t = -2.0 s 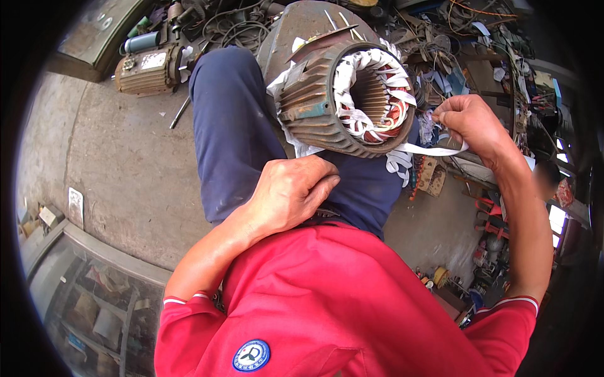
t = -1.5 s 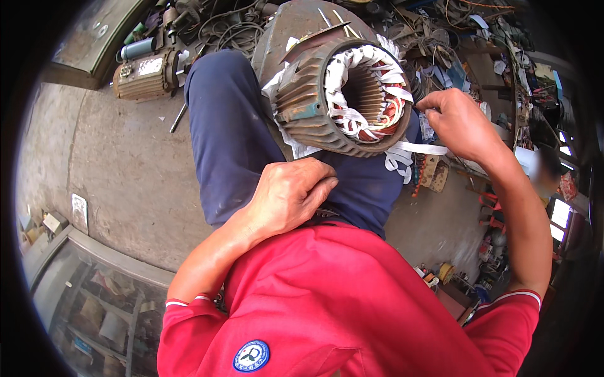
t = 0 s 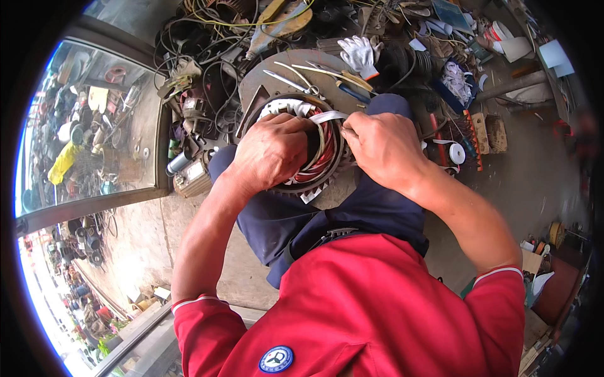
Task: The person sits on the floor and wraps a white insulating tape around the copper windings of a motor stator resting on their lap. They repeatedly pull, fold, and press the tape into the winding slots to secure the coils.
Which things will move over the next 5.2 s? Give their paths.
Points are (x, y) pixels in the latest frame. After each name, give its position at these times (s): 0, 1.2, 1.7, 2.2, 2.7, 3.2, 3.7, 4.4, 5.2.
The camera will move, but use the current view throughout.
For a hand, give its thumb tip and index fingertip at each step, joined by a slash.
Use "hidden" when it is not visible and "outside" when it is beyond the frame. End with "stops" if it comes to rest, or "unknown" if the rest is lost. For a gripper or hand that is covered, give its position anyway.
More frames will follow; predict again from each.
white insulating tape strip: (327, 116) (349, 121) (391, 158) (328, 122) (396, 155) (280, 145) (223, 195) (210, 236) (266, 169)
thin copper wire needle: hidden hidden hidden hidden hidden (178, 217) (147, 248) (119, 282) hidden
left hand: (300, 150)/(296, 148) (288, 164)/(276, 161) (317, 153)/(304, 148) (324, 148)/(321, 138) (314, 160)/(306, 151) (131, 249)/(138, 233) (101, 300)/(102, 305) (125, 250)/(121, 229) (178, 225)/(183, 212)
right hand: (347, 131)/(356, 131) (370, 143)/(367, 118) (308, 149)/(320, 136) (320, 141)/(325, 129) (322, 138)/(330, 135) (290, 173)/(287, 153) (269, 151)/(275, 148) (218, 215)/(216, 211) (183, 288)/(192, 278)

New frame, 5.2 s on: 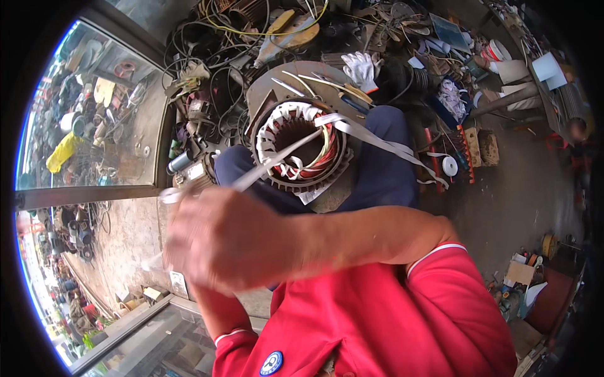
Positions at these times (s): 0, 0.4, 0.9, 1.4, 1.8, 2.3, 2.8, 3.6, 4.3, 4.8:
white insulating tape strip: (274, 162) (209, 187) (361, 126) (345, 140) (345, 142) (339, 145) (354, 143) (356, 134) (230, 172) (223, 200)
thin copper wire needle: hidden hidden hidden (244, 218) (249, 218) (250, 223) (245, 216) (216, 221) hidden hidden
left hand: (181, 213)/(187, 201) (74, 282)/(79, 272) (295, 177)/(299, 174) (289, 178)/(290, 181) (293, 180)/(292, 186) (290, 184)/(291, 191) (284, 178)/(285, 185) (248, 176)/(259, 176) (136, 231)/(139, 226) (88, 329)/(84, 329)
right hand: (185, 268)/(196, 258) (270, 157)/(276, 161) (331, 180)/(332, 165) (437, 192)/(436, 186) (438, 199)/(438, 198) (441, 198)/(440, 193) (430, 198)/(428, 196) (409, 145)/(412, 142) (430, 203)/(430, 198) (336, 118)/(331, 112)

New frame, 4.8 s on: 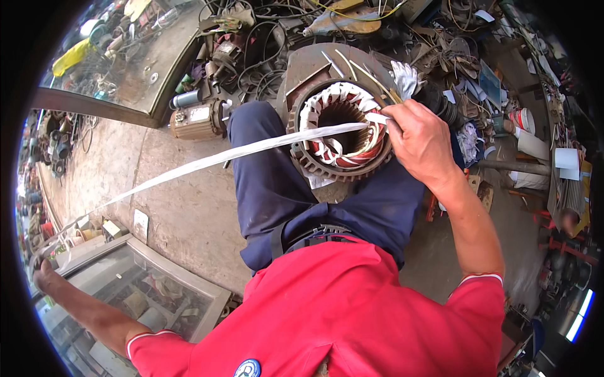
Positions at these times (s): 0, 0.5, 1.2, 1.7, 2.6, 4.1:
white insulating tape strip: (231, 154) (287, 98) (226, 158) (257, 146) (370, 146) (411, 153)
thin copper wire needle: hidden (371, 163) (280, 151) (207, 148) hidden (401, 173)
left hand: (41, 254)/(37, 253) (352, 131)/(345, 125) (79, 229)/(77, 232) (208, 103)/(209, 100) unknown
right hand: (391, 122)/(389, 113) (416, 150)/(417, 140) (387, 122)/(386, 111) (407, 120)/(409, 111) (580, 169)/(568, 124) (417, 192)/(409, 194)

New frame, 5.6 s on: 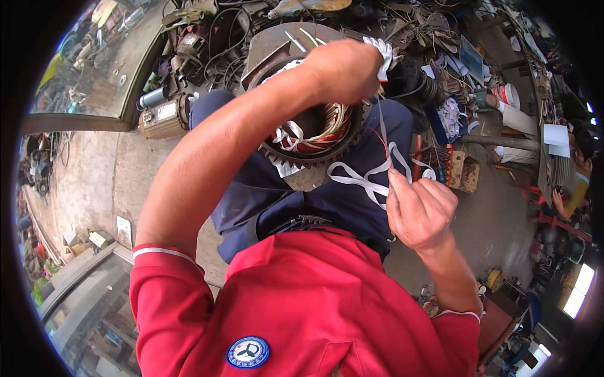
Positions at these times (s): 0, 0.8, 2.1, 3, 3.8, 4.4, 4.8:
white insulating tape strip: (370, 177) (352, 179) (351, 174) (355, 179) (368, 179) (362, 186) (354, 181)
left hand: (370, 77)/(364, 74) (308, 152)/(303, 140) (304, 148)/(303, 138) (301, 146)/(300, 137) (298, 149)/(300, 137) (336, 126)/(331, 124) (325, 115)/(318, 111)
right hand: (397, 184)/(394, 167) (380, 146)/(377, 133) (388, 152)/(382, 140) (380, 142)/(385, 135) (375, 126)/(385, 116) (382, 139)/(389, 131) (366, 125)/(371, 121)

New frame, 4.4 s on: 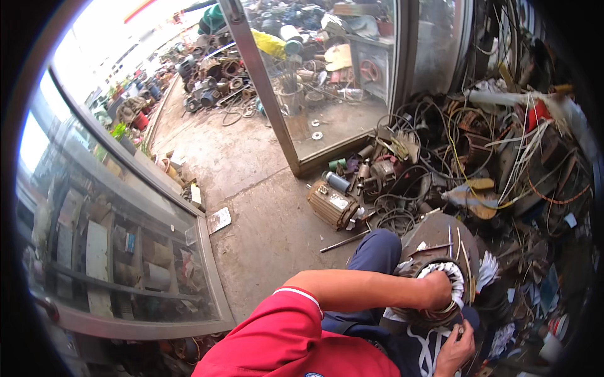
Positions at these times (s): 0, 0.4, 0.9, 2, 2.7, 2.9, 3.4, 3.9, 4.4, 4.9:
white insulating tape strip: (427, 347) (426, 341) (426, 338) (459, 302) (457, 349) (456, 349) (454, 351) (388, 265) (442, 299) (445, 295)
left hand: (436, 304)/(434, 301) (436, 294)/(434, 288) (441, 300)/(441, 293) (441, 287)/(434, 282) (431, 304)/(437, 300) (429, 303)/(435, 298) (428, 294)/(428, 292) (205, 122)/(201, 122) (407, 272)/(405, 276) (345, 230)/(357, 222)
right hand: (457, 326)/(463, 323) (456, 313)/(460, 313) (458, 308)/(459, 311) (442, 316)/(453, 309) (436, 312)/(441, 314) (436, 309)/(439, 311) (439, 307)/(444, 306) (432, 292)/(438, 292) (357, 312)/(370, 291) (404, 281)/(407, 283)

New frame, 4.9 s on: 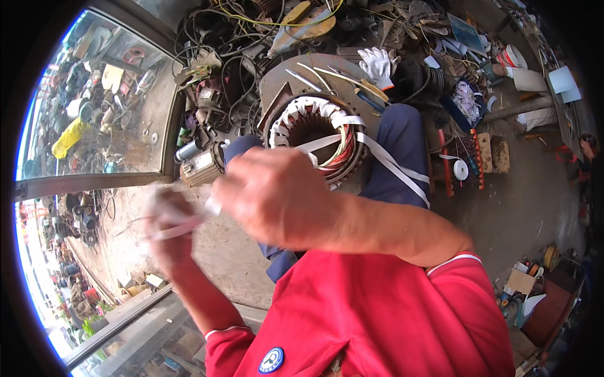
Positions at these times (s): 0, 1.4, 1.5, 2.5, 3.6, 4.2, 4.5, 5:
white insulating tape strip: (316, 144) (314, 161) (238, 179) (264, 183) (197, 173) (192, 167) (188, 163) (196, 196)
left hand: (155, 224)/(168, 198) (254, 186)/(253, 175) (251, 181)/(242, 170) (236, 163)/(255, 174) (111, 211)/(114, 200) (90, 224)/(79, 220) (80, 224)/(69, 221) (59, 224)/(48, 214)
right hand: (228, 201)/(235, 197) (225, 244)/(209, 220) (232, 228)/(219, 202) (354, 121)/(355, 113) (361, 118)/(358, 114) (338, 124)/(354, 96) (338, 127)/(348, 98) (302, 165)/(296, 141)

